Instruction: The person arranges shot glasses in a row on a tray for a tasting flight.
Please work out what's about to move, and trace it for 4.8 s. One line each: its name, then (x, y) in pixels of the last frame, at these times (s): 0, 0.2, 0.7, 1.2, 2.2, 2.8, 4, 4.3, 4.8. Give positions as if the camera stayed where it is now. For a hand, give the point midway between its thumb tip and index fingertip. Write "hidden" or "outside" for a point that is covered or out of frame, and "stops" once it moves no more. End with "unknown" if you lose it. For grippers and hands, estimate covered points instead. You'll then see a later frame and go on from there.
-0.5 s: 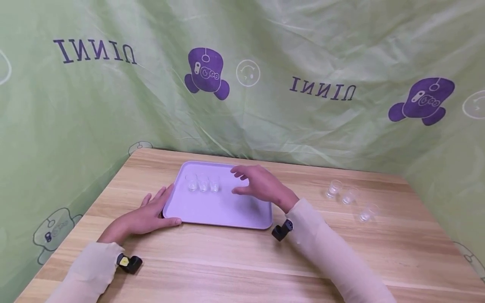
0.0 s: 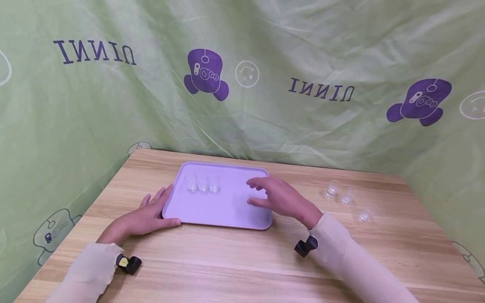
clear shot glass: (365, 215) (365, 215) (365, 215) (365, 215) (365, 215) (365, 215) (363, 215) (363, 213) (356, 210)
right hand: (248, 195) (256, 198) (282, 201) (315, 194) (359, 202) (364, 207) (365, 211) (366, 210) (358, 207)

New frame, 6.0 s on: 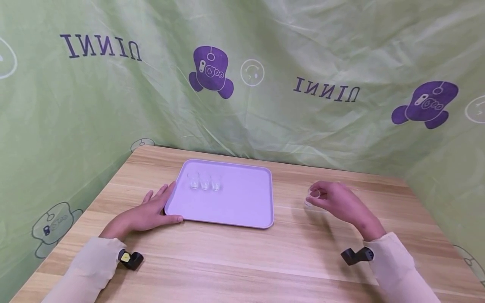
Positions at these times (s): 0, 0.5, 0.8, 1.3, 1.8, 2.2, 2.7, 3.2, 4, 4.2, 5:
clear shot glass: (312, 198) (290, 193) (278, 189) (261, 186) (245, 185) (237, 183) (229, 183) stops
right hand: (308, 198) (288, 192) (275, 187) (258, 186) (241, 184) (234, 183) (226, 182) (224, 182) (223, 183) (223, 183) (226, 180)

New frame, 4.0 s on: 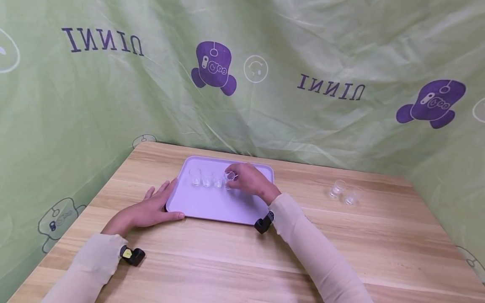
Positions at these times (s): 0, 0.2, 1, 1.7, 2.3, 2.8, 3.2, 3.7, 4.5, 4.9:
right hand: (225, 181) (225, 181) (228, 178) (244, 180) (266, 184) (291, 183) (312, 181) (330, 179) (336, 182) (336, 183)

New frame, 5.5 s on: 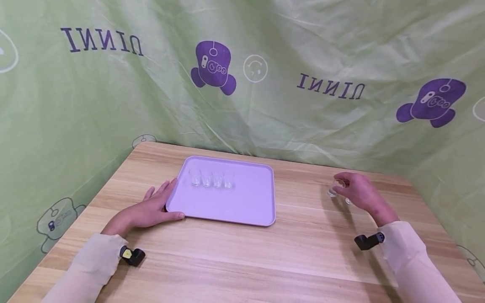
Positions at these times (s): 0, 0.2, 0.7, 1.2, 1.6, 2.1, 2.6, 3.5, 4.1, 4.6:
clear shot glass: (336, 189) (335, 188) (333, 189) (329, 188) (321, 189) (305, 185) (287, 182) (259, 182) (247, 182) (242, 181)
right hand: (334, 184) (333, 184) (332, 185) (328, 185) (321, 184) (304, 180) (285, 177) (255, 180) (242, 179) (238, 179)

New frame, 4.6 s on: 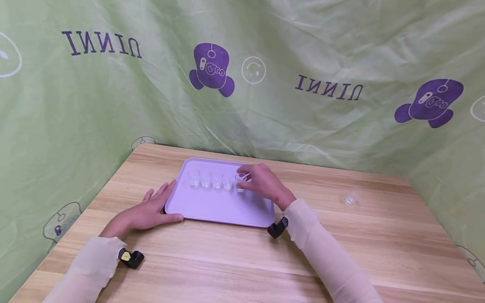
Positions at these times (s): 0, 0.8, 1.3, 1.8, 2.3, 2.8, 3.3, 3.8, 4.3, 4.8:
right hand: (237, 180) (235, 181) (234, 179) (239, 178) (260, 181) (290, 182) (326, 181) (349, 181) (350, 184) (352, 193)

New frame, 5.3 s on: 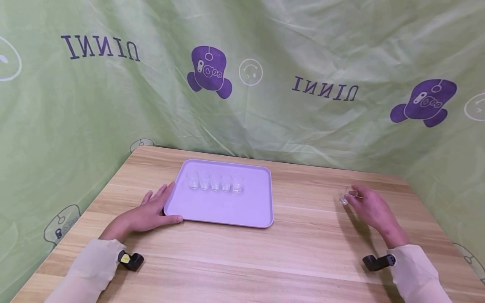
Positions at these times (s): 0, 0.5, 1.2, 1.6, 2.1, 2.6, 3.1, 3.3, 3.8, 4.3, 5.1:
clear shot glass: (348, 197) (348, 197) (339, 195) (325, 192) (304, 187) (282, 184) (263, 184) (257, 184) (252, 184) (249, 184) hidden
right hand: (349, 192) (349, 193) (340, 190) (326, 186) (304, 182) (280, 181) (260, 183) (255, 184) (249, 182) (248, 183) unknown

